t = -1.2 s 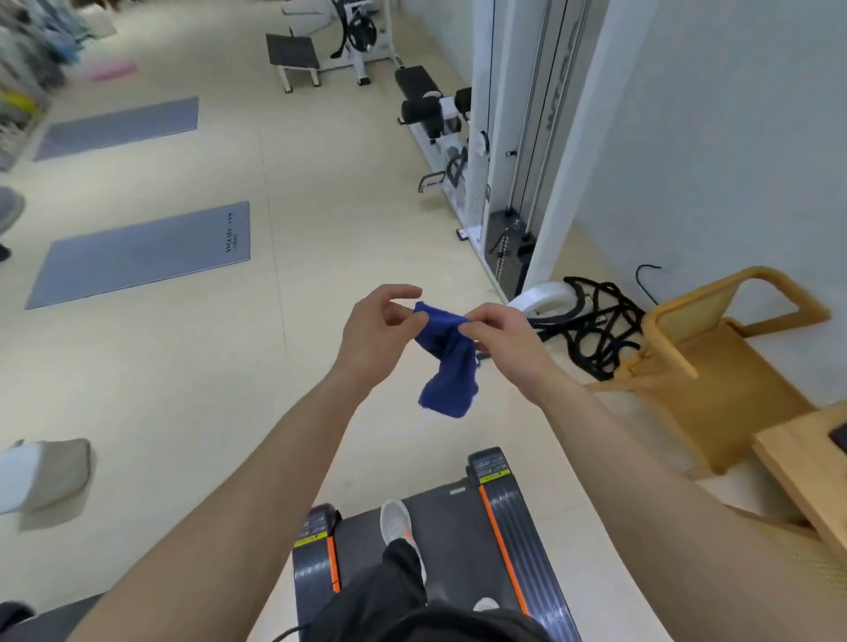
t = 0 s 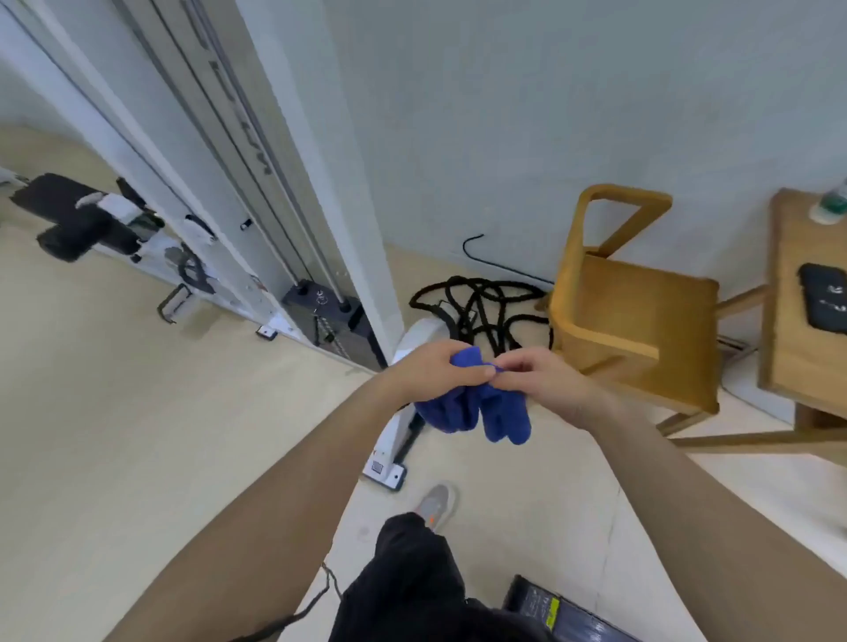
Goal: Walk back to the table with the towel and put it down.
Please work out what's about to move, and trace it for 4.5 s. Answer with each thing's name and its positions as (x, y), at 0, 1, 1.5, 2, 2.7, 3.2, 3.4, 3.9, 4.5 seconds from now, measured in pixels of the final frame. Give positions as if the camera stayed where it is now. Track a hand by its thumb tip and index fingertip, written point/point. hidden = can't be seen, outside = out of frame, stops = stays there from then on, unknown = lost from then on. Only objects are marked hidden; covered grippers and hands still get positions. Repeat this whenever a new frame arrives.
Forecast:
small blue towel: (476, 400) outside outside outside outside outside outside outside outside
left hand: (495, 373)/(479, 381) outside outside outside outside outside outside outside outside
right hand: (490, 383)/(488, 396) outside outside outside outside outside outside outside outside

